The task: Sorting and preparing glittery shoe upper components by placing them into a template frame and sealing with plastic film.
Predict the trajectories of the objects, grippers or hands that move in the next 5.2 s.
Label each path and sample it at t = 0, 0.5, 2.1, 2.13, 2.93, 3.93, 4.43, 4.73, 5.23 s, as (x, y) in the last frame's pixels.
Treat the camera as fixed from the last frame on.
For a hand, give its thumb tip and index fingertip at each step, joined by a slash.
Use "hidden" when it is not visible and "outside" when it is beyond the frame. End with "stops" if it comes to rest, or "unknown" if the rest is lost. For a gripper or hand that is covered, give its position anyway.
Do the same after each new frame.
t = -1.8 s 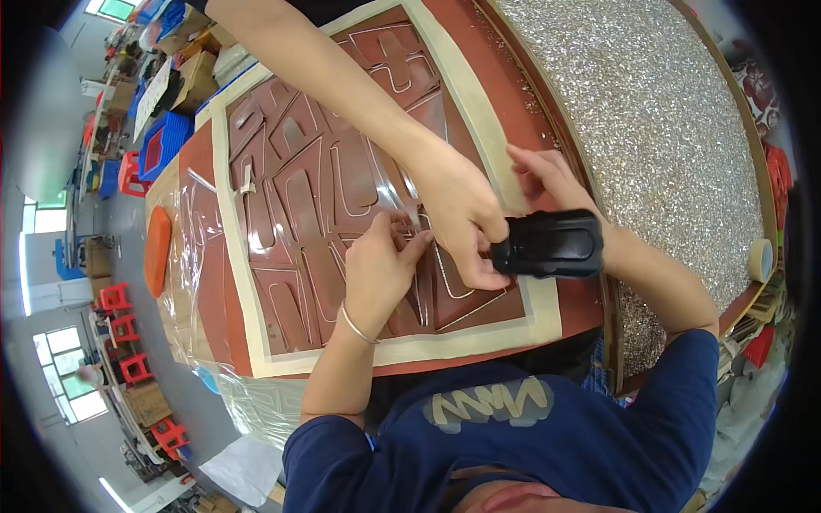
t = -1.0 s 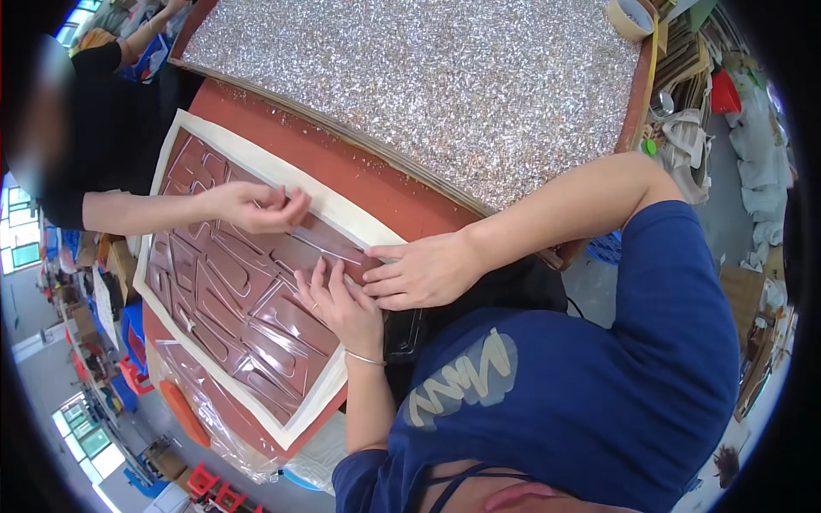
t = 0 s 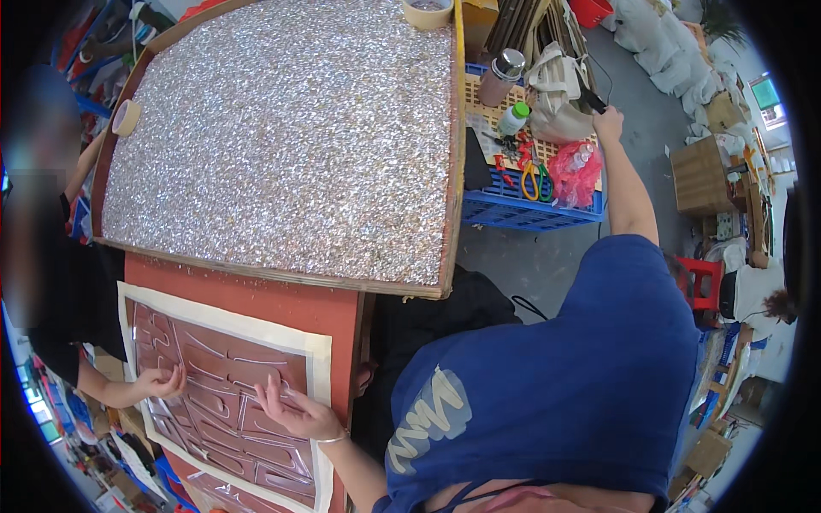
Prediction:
clear template sheet with cream tape border: (221, 398) (221, 398) (234, 437) (233, 438) (192, 488) (244, 438) (248, 408) (256, 413) (254, 419)
left hand: (284, 395)/(268, 385) (401, 443)/(397, 434) (338, 386)/(303, 390) (340, 389)/(304, 392) (336, 388)/(314, 385) (296, 420)/(296, 403) (318, 478)/(313, 458) outside/(297, 505) outside/(273, 512)
right hand: (596, 109)/(606, 109) (583, 107)/(582, 101) (232, 449)/(242, 433) (233, 453)/(242, 436) (149, 498)/(161, 494) (319, 438)/(317, 439) (307, 352)/(297, 353) (311, 329)/(294, 341) (323, 333)/(301, 319)

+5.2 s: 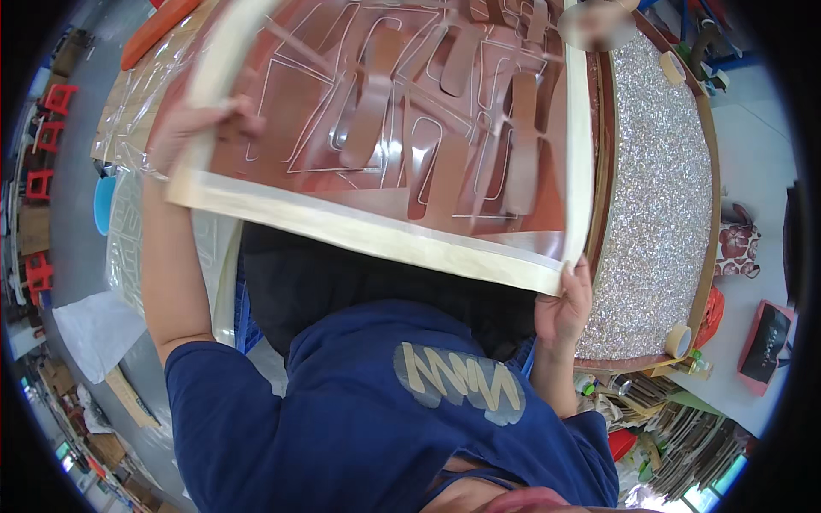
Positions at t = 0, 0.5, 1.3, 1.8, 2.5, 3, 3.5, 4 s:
left hand: (213, 107)/(238, 87) (208, 119)/(222, 105) (209, 121)/(213, 120) (209, 116)/(215, 116) (228, 113)/(227, 120) (226, 119)/(226, 121) (230, 142)/(227, 136) (218, 151)/(216, 146)
right hand: (567, 269)/(570, 243) (545, 255)/(549, 228) (525, 255)/(526, 233) stops

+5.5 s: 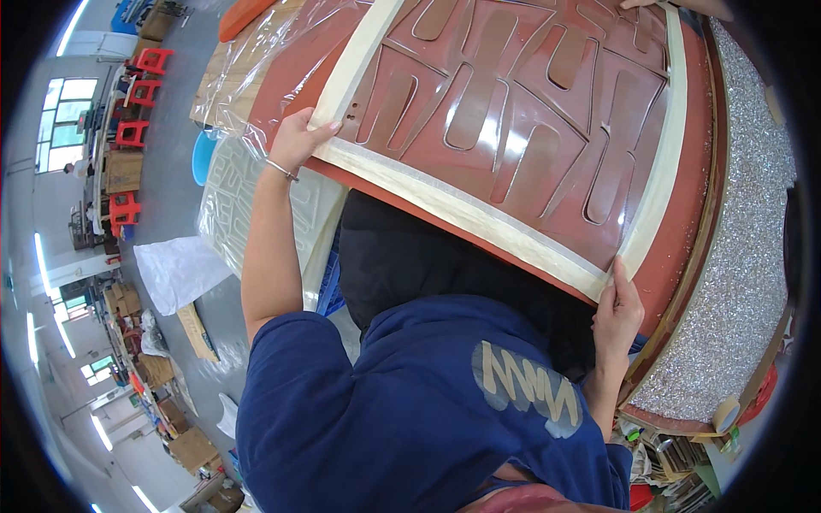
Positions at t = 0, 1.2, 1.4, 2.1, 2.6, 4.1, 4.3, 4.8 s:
clear template sheet with cream tape border: (513, 92) (518, 94) (522, 88) (525, 74) stops
left hand: (339, 124)/(334, 118) (371, 137)/(394, 98) (374, 135)/(395, 99) (530, 151)/(504, 78) (578, 298)/(594, 212) (590, 281)/(600, 222) (591, 279)/(603, 226) (591, 274)/(603, 227)
right hand: (612, 284)/(618, 260) (606, 282)/(616, 258) (603, 285)/(616, 262) (623, 308)/(639, 279) (647, 111)/(682, 98) (563, 80)/(568, 75) (567, 90)/(569, 80) (522, 87)/(525, 63)

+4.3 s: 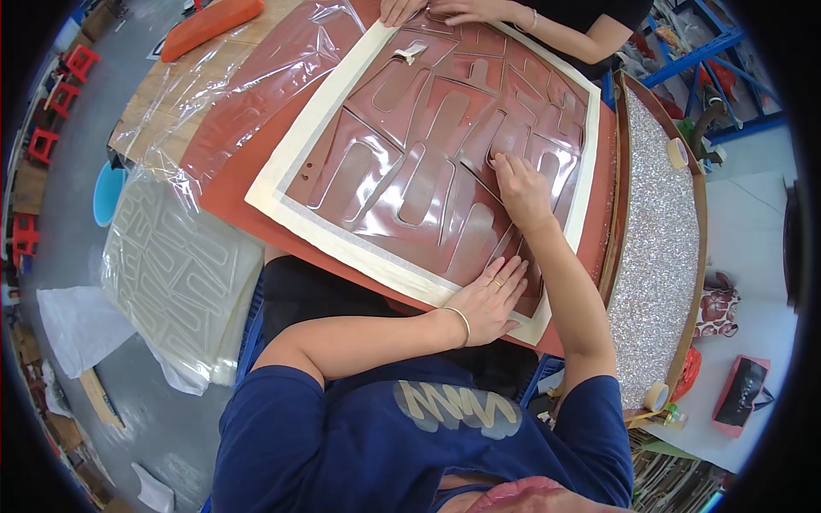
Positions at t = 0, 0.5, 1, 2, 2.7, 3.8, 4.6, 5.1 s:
left hand: (518, 323)/(524, 280) (516, 319)/(523, 281) (442, 219)/(454, 194) (382, 200)/(382, 167) (377, 200)/(375, 162) (328, 97)/(310, 99) (377, 134)/(361, 85) (385, 158)/(370, 110)
right hand: (498, 168)/(500, 160) (466, 169)/(473, 148) (428, 228)/(426, 207) (431, 224)/(421, 205) (391, 133)/(423, 88) (327, 157)/(348, 104) (555, 178)/(585, 144) (389, 233)/(402, 173)

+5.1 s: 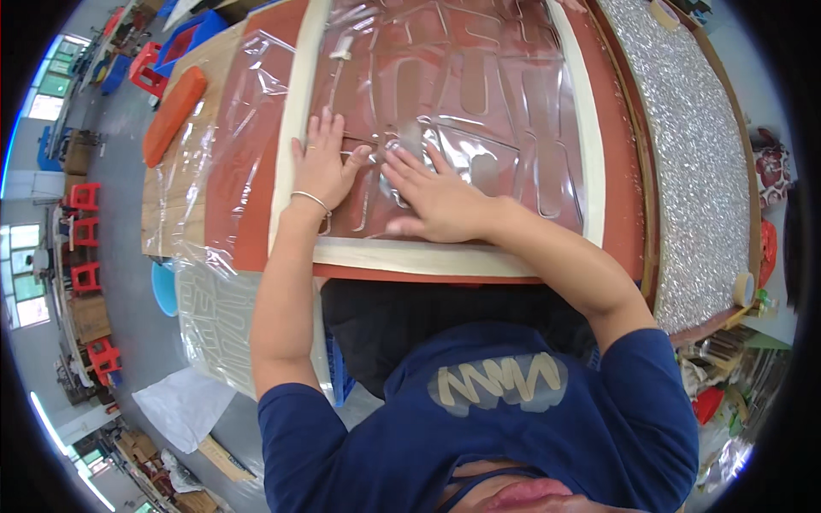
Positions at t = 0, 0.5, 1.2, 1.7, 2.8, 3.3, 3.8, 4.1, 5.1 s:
clear template sheet with cream tape border: (443, 122) (443, 122) (431, 107) (585, 133) (664, 148) stops
roll of masking tape: (744, 290) (744, 290) (744, 290) (744, 290) (735, 285) (687, 221) (729, 234) (684, 237) (726, 198)
left hand: (369, 155)/(336, 118) (368, 182)/(346, 141) (263, 236)/(267, 222) (675, 442)/(695, 396) (660, 236)/(665, 200) (658, 247)/(669, 198) unknown
right hand: (396, 224)/(383, 163) (427, 195)/(413, 169) (458, 306)/(461, 251) (591, 361)/(619, 354) (738, 268)/(749, 274) (697, 228)/(710, 209) (716, 233)/(731, 216) (696, 239)/(706, 222) (719, 195)/(733, 184)

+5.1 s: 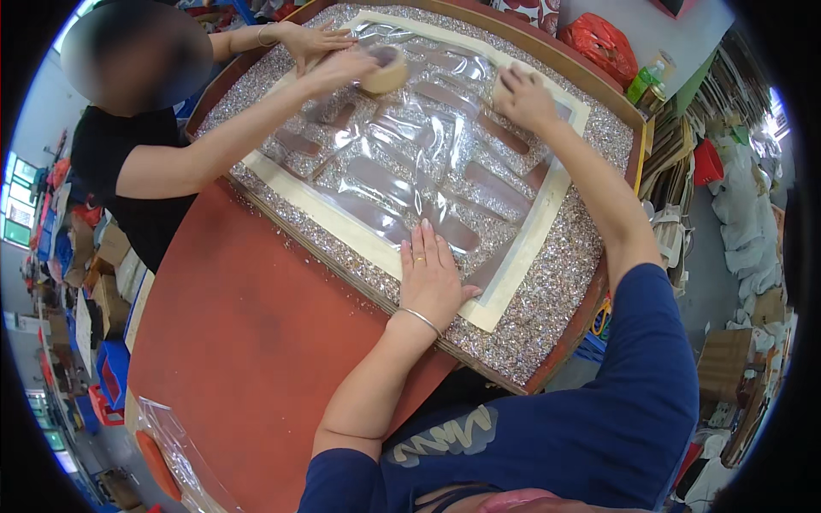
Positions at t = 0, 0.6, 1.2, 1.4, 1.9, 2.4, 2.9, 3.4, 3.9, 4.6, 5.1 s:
roll of masking tape: (513, 90) (507, 69) (446, 69) (452, 57) (424, 61) (395, 110) (413, 171) (387, 168) (375, 172) (363, 144) (336, 161)
right hand: (502, 102)/(503, 69) (487, 80)/(492, 53) (437, 81)/(439, 51) (437, 65)/(438, 38) (404, 84)/(400, 50) (397, 118)/(389, 85) (414, 174)/(393, 136) (388, 182)/(354, 156) (387, 197)/(344, 168) (372, 180)/(339, 146) (352, 188)/(324, 157)

